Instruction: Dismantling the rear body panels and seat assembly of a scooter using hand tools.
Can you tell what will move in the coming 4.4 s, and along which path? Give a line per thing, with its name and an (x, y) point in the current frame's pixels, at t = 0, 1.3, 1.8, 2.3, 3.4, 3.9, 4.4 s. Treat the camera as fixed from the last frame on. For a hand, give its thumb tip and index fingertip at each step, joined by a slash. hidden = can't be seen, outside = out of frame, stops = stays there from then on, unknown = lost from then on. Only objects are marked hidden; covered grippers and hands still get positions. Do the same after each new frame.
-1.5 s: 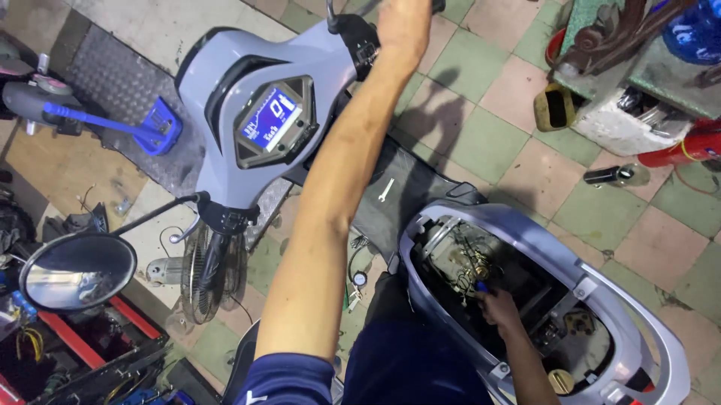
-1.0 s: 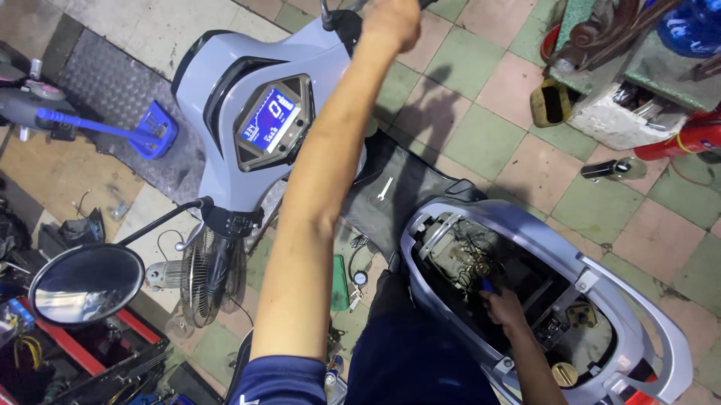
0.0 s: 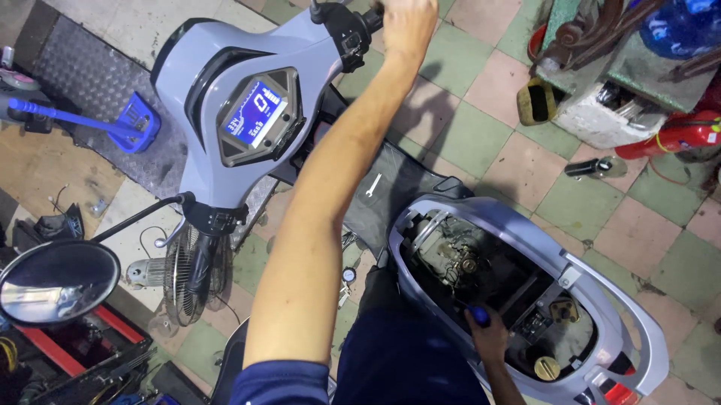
blue-handled screwdriver: (478, 314) (322, 159) (310, 139) (319, 153) (415, 281) (418, 278) (530, 275)
left hand: (411, 11)/(413, 14) (217, 238)/(174, 208) (213, 234)/(173, 203) (214, 234)/(174, 203) (219, 230)/(186, 219) (213, 233)/(188, 226) (262, 233)/(221, 229)
right hand: (467, 311)/(480, 306) (292, 158)/(308, 156) (283, 142)/(292, 152) (296, 160)/(309, 162) (412, 287)/(415, 279) (417, 283)/(420, 274) (509, 267)/(517, 270)

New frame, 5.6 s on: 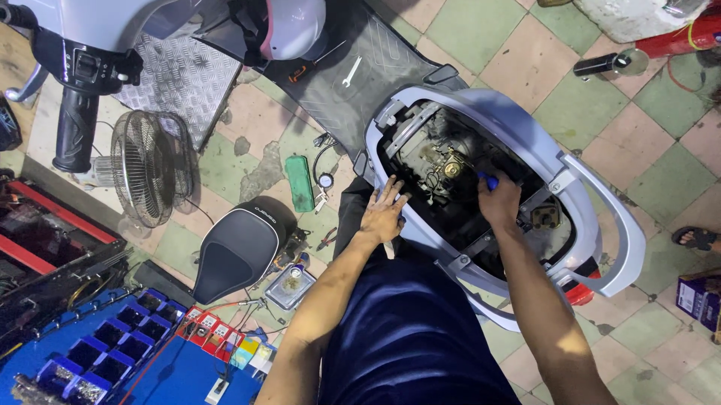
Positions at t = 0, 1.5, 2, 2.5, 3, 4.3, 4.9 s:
blue-handled screwdriver: (488, 180) (426, 196) (68, 150) (42, 147) (40, 144) (34, 140) (35, 140)
left hand: (404, 222)/(409, 197) (431, 204)/(416, 163) (103, 129)/(31, 105) (110, 110)/(51, 103) (116, 101)/(44, 101) (110, 102)/(38, 97) (107, 95)/(39, 97)
right hand: (482, 176)/(489, 173) (409, 199)/(423, 182) unknown

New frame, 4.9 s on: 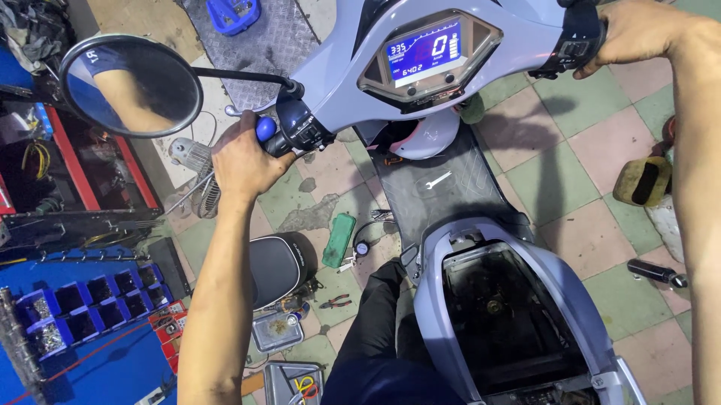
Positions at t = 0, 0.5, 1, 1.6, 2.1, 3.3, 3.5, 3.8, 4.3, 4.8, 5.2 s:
right hand: (578, 78)/(581, 43) (576, 79)/(578, 39) (576, 78)/(579, 38) (575, 81)/(572, 52) (597, 69)/(616, 26) (632, 62)/(624, 33) (631, 62)/(627, 32) (632, 63)/(628, 35) (637, 54)/(628, 33) (631, 51)/(634, 30) (628, 69)/(622, 32)

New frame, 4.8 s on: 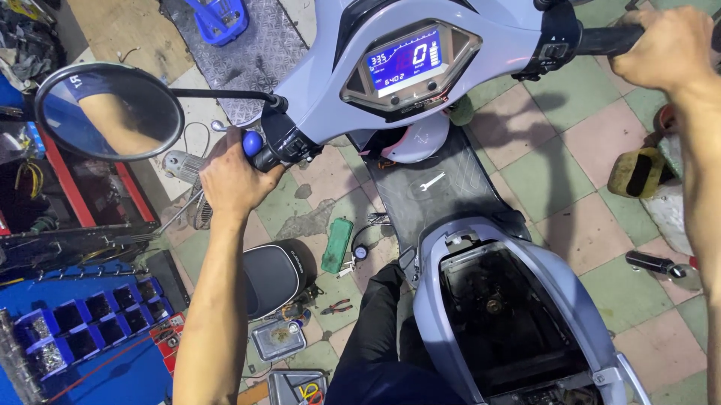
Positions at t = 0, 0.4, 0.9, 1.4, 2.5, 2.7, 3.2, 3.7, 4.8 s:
right hand: (613, 49)/(615, 28) (612, 67)/(603, 30) (618, 75)/(605, 37) (614, 74)/(602, 36) (612, 70)/(603, 31) (613, 70)/(604, 31) (613, 69)/(603, 29) (615, 67)/(605, 31) (613, 55)/(608, 29)

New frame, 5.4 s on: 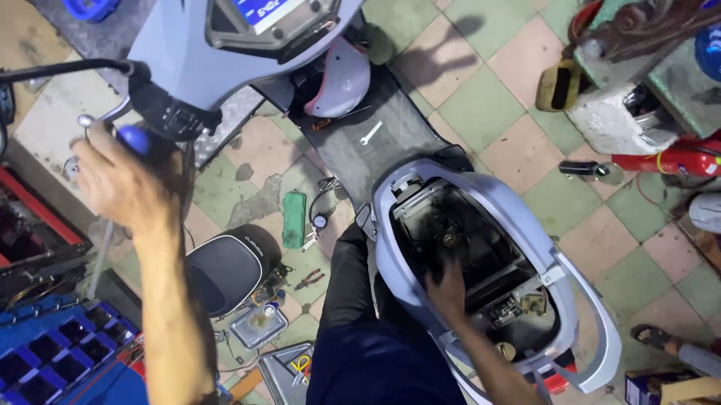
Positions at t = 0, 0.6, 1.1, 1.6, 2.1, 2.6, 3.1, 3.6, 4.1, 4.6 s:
blue-handled screwdriver: (124, 174) (364, 160) (360, 113) (317, 151) (309, 274) (297, 296) (282, 305) (278, 330) (267, 346) (265, 368)
orange and black hex key: (321, 125) hidden hidden (314, 169) (312, 222) (311, 272) (309, 312) (302, 324) (295, 335) (295, 335)
red and black pliers: (309, 279) (309, 279) (309, 279) (309, 279) (309, 279) (309, 279) (307, 280) (303, 312) (296, 322) (289, 333)
pressure gauge with hose: (320, 222) (320, 222) (320, 222) (320, 222) (320, 222) (335, 223) (349, 224) (306, 297) (292, 315) (292, 315)
black T-handle socket wrench: hidden hidden hidden hidden (286, 356) (286, 356) (286, 356) (286, 356) (286, 356) (301, 352)
left hand: (167, 137)/(116, 132) (361, 180)/(350, 173) (349, 127)/(342, 118) (345, 164)/(340, 157) (321, 279)/(320, 285) (318, 295)/(316, 296) (307, 285)/(309, 288) (302, 317)/(303, 323) (280, 340)/(283, 339) (310, 346)/(312, 348)
right hand: (427, 269)/(444, 248) (402, 290)/(418, 294) (400, 285)/(419, 291) (403, 286)/(424, 290) (389, 291)/(406, 279) (346, 247)/(348, 232) (346, 230)/(349, 223) (310, 307)/(303, 306) (300, 335)/(291, 328) (311, 335)/(305, 332)

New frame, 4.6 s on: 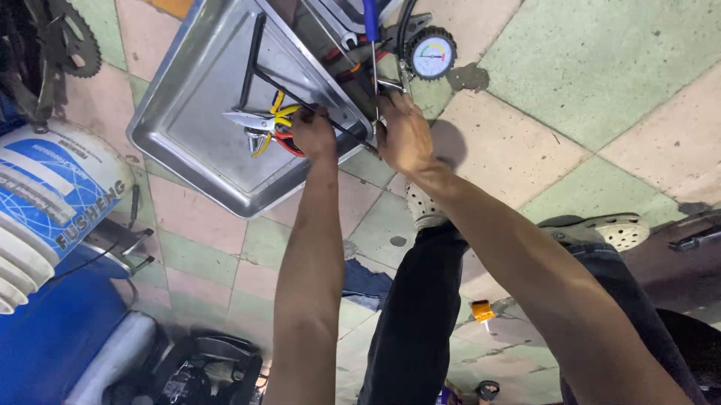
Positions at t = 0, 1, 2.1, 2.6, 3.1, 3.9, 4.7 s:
black T-handle socket wrench: (304, 104) (260, 164) (537, 254) (641, 367) hidden hidden outside
stained metal tray: (344, 16) (344, 16) outside outside hidden hidden hidden
left hand: (320, 109)/(314, 111) (295, 175)/(293, 179) (331, 8)/(318, 11) (235, 66)/(216, 110) unknown
right hand: (378, 125)/(375, 103) (349, 151)/(355, 146) (589, 247)/(596, 271) outside unknown

